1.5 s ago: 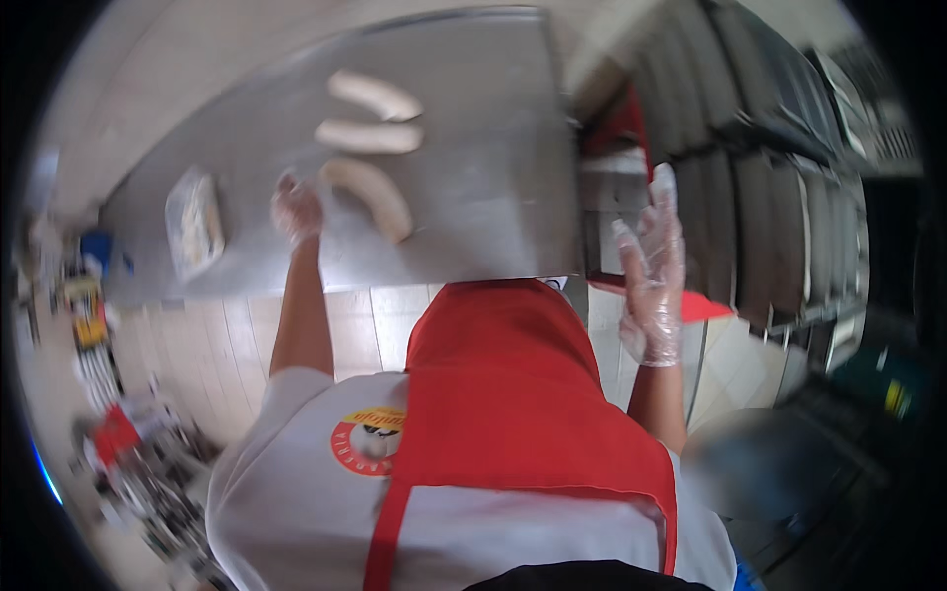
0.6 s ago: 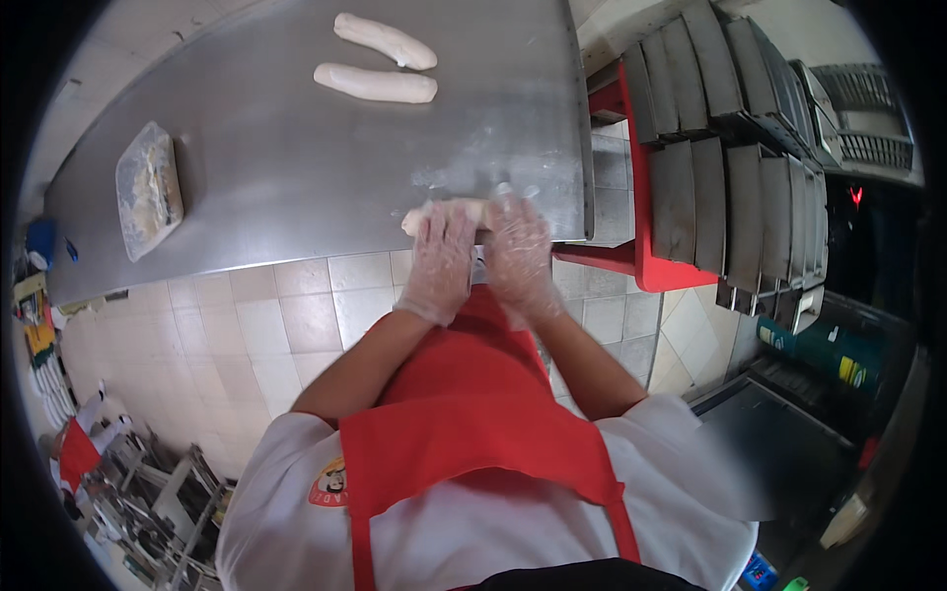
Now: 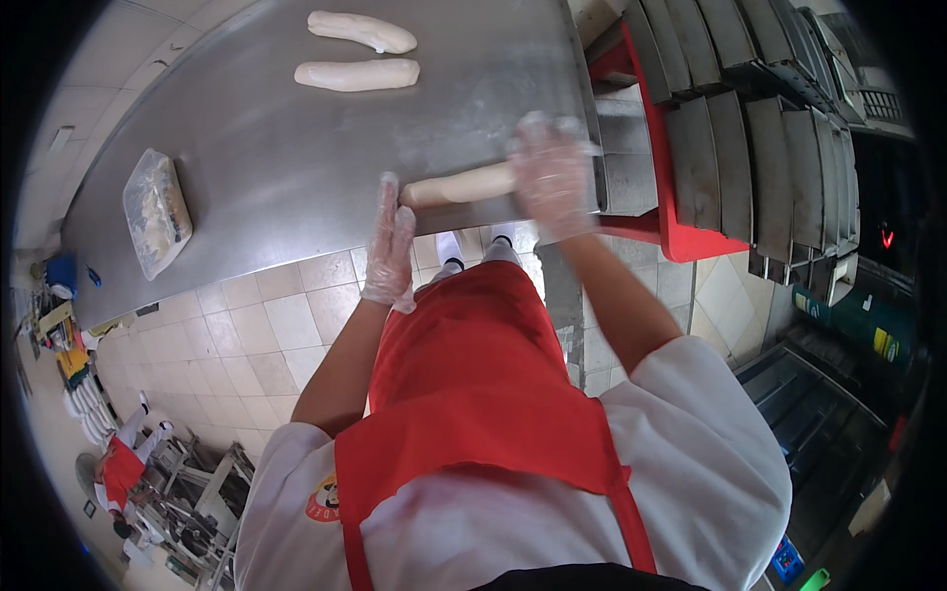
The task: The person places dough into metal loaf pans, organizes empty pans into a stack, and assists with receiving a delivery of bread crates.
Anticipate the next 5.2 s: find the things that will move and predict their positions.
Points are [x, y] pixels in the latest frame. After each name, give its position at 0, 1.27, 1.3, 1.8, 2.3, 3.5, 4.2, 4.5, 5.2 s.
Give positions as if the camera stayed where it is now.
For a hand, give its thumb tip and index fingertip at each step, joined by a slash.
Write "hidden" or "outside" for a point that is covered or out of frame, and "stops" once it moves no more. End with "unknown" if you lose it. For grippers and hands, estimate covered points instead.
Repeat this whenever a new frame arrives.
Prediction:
white dough log: [471, 185] [839, 55] [829, 57] [809, 52] hidden hidden hidden hidden [843, 71]
white dough log: [357, 74] hidden hidden hidden [378, 103] [503, 116] [508, 171] [527, 155] [814, 55]
right hand: [505, 171]/[503, 146] [852, 89]/[852, 81] [844, 89]/[843, 84] [820, 51]/[815, 45] unknown

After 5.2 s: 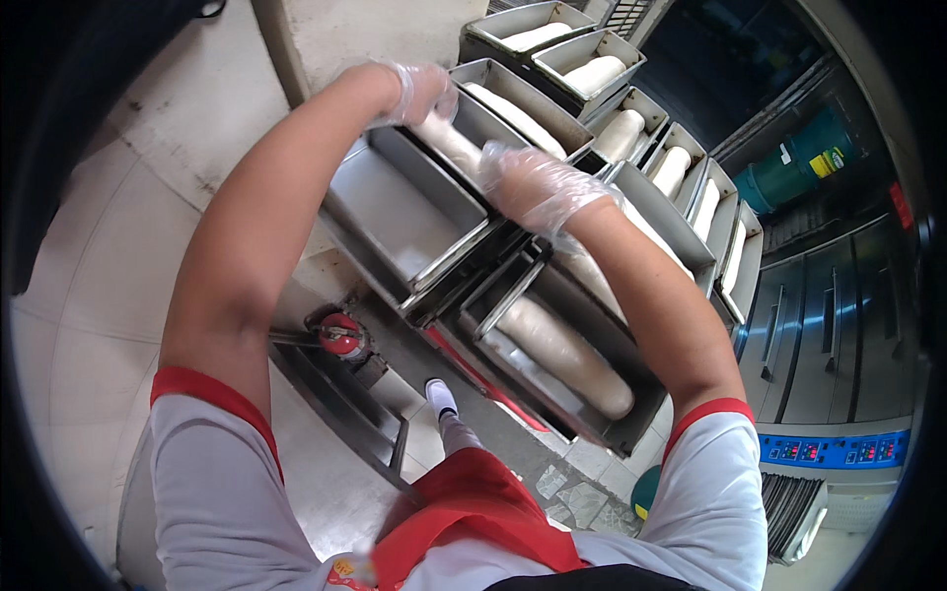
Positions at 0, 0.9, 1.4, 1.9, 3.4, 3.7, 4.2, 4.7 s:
white dough log: hidden [213, 460] [258, 556] [284, 498] [296, 499] [334, 531] [342, 516] [291, 478]
left hand: [420, 113]/[446, 111] [191, 449]/[185, 456] [254, 569]/[201, 552] [264, 483]/[233, 469] [277, 480]/[243, 466] [339, 557]/[310, 538] [337, 553]/[302, 529] [252, 489]/[241, 419]
right hand: [506, 183]/[511, 176] [427, 518]/[403, 475] [298, 528]/[260, 519] [273, 470]/[256, 445] [281, 476]/[268, 448] [353, 524]/[334, 506] [368, 508]/[349, 488] [340, 503]/[329, 440]

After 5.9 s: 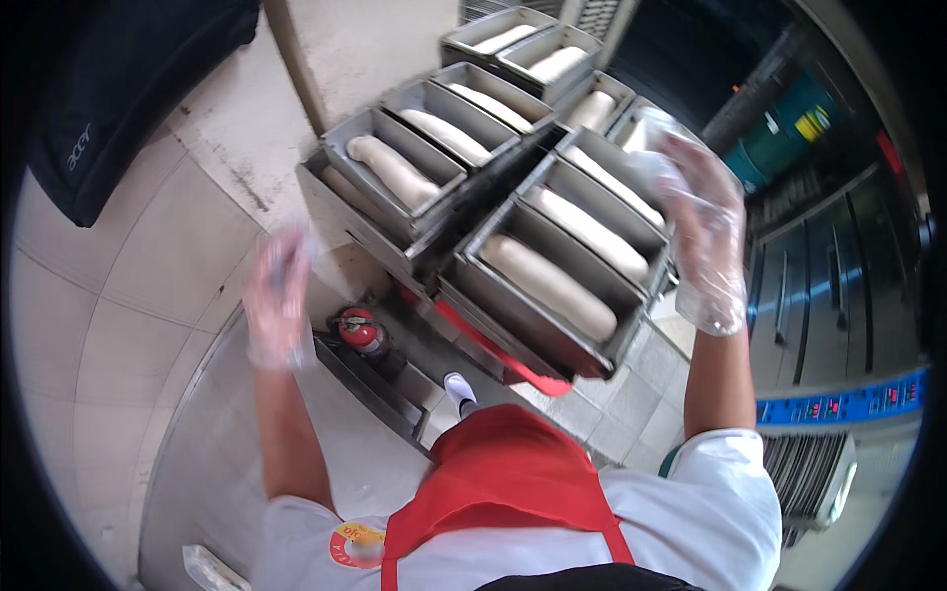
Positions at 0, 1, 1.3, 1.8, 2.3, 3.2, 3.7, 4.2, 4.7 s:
clear plastic tub with grease and brushes: [215, 570] [215, 570] [215, 570] [215, 570] [215, 570] [215, 570] [210, 571] outside outside
left hand: [313, 255]/[306, 231] outside outside outside outside outside outside outside outside
right hand: [663, 182]/[668, 146] outside outside outside outside [160, 555]/[172, 551] [217, 550]/[222, 548] outside [329, 590]/[328, 587]

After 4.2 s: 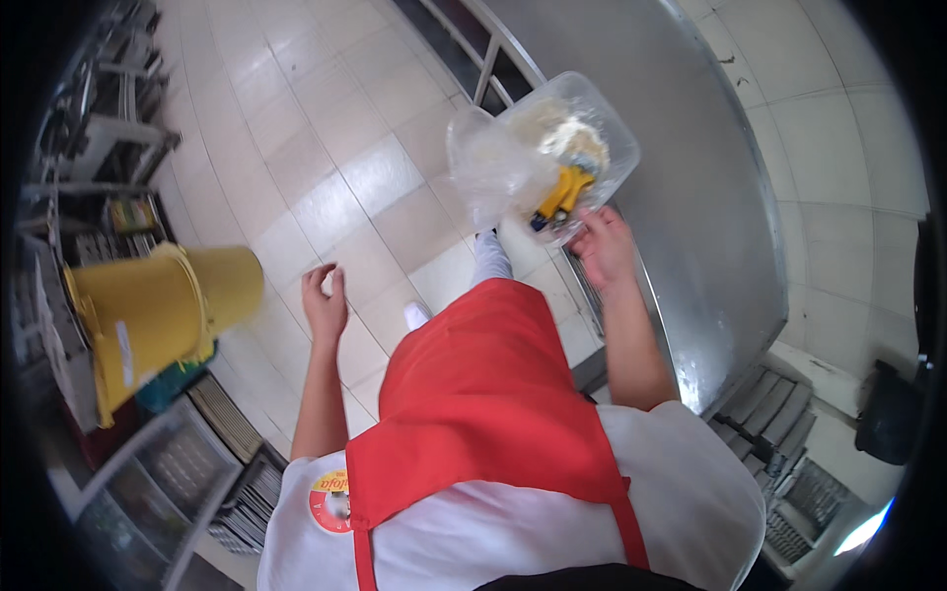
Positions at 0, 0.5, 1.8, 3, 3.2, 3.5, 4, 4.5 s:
clear plastic tub with grease and brushes: [562, 157] [488, 187] hidden hidden hidden hidden hidden hidden
metal three-loaf pan set: [62, 337] [62, 337] [59, 332] hidden [43, 259] [54, 280] stops
left hand: [340, 273]/[335, 268] [349, 434]/[348, 435] [108, 377]/[103, 369] [40, 265]/[35, 265] [73, 283]/[73, 276] [148, 216]/[158, 215] [225, 175]/[239, 174] [250, 322]/[260, 322]
right hand: [583, 211]/[582, 212] [512, 221]/[514, 218] [204, 112]/[211, 114] unknown

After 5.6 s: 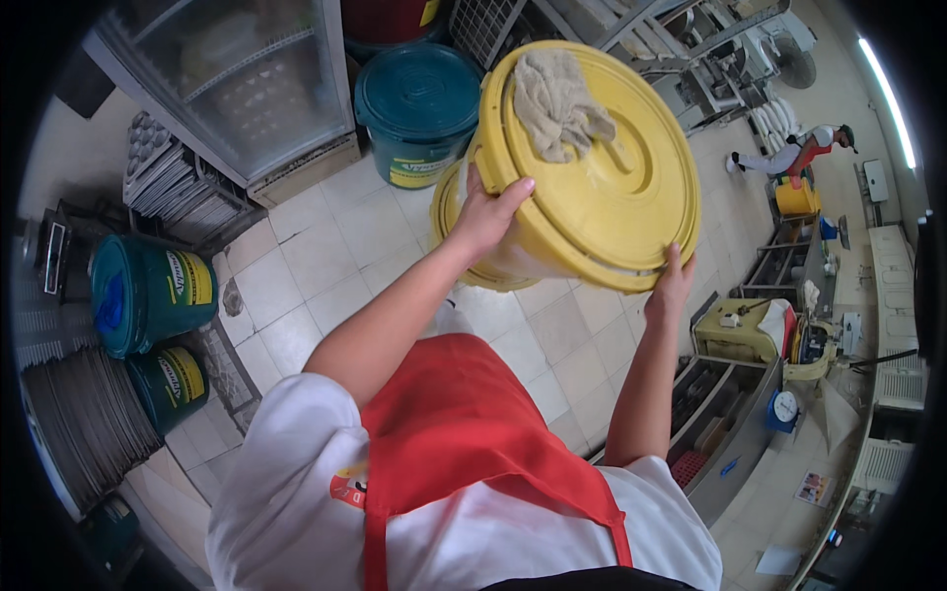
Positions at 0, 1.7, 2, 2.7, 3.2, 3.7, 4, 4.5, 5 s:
brown cardboard sheet: hidden [351, 59] [351, 59] [350, 65] [335, 62] [367, 86] [396, 124] [358, 197] [348, 236]
left hand: [531, 183]/[504, 155] [290, 188]/[290, 194] [255, 209]/[252, 213] [217, 304]/[219, 320] [232, 318]/[237, 333] [242, 283]/[240, 286] [284, 189]/[289, 199] [240, 306]/[225, 280] [265, 304]/[262, 308]
right hand: [675, 244]/[684, 242] [375, 155]/[386, 131] [379, 152]/[392, 130] [356, 78]/[361, 78] [345, 70]/[341, 70] [372, 80]/[365, 75] [427, 61]/[423, 53] [470, 169]/[465, 153] [387, 331]/[435, 268]

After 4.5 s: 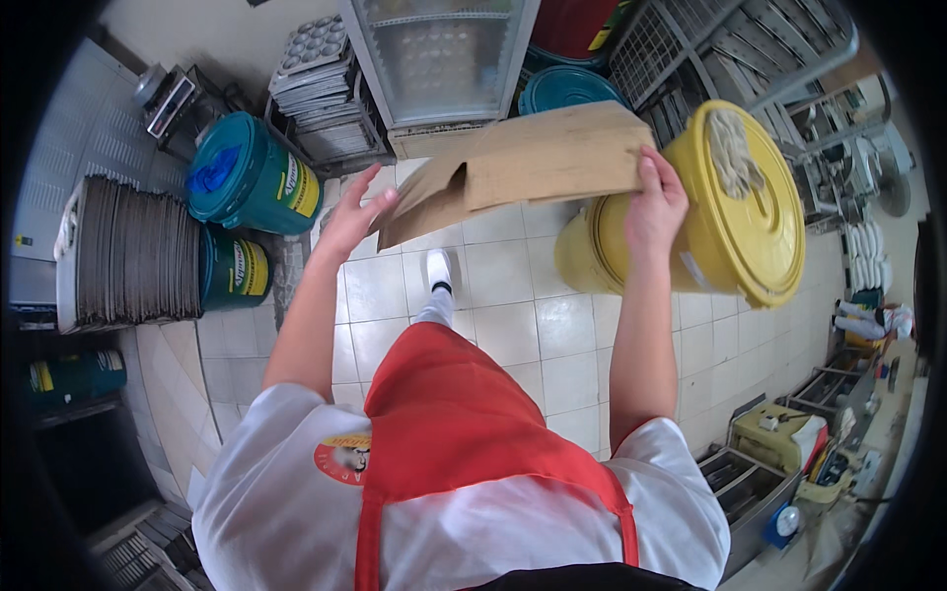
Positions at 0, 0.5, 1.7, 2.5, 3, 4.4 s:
brown cardboard sheet: [518, 165] [492, 200] [452, 312] stops
left hand: [399, 195]/[385, 173] [437, 196]/[424, 203] [386, 347]/[377, 332] [420, 419]/[413, 405] [391, 476]/[387, 474] [384, 454]/[383, 449]
right hand: [649, 161]/[647, 149] [536, 266]/[584, 237] [489, 386]/[496, 364] [584, 428]/[589, 419] [569, 486]/[572, 479] [551, 462]/[556, 451]

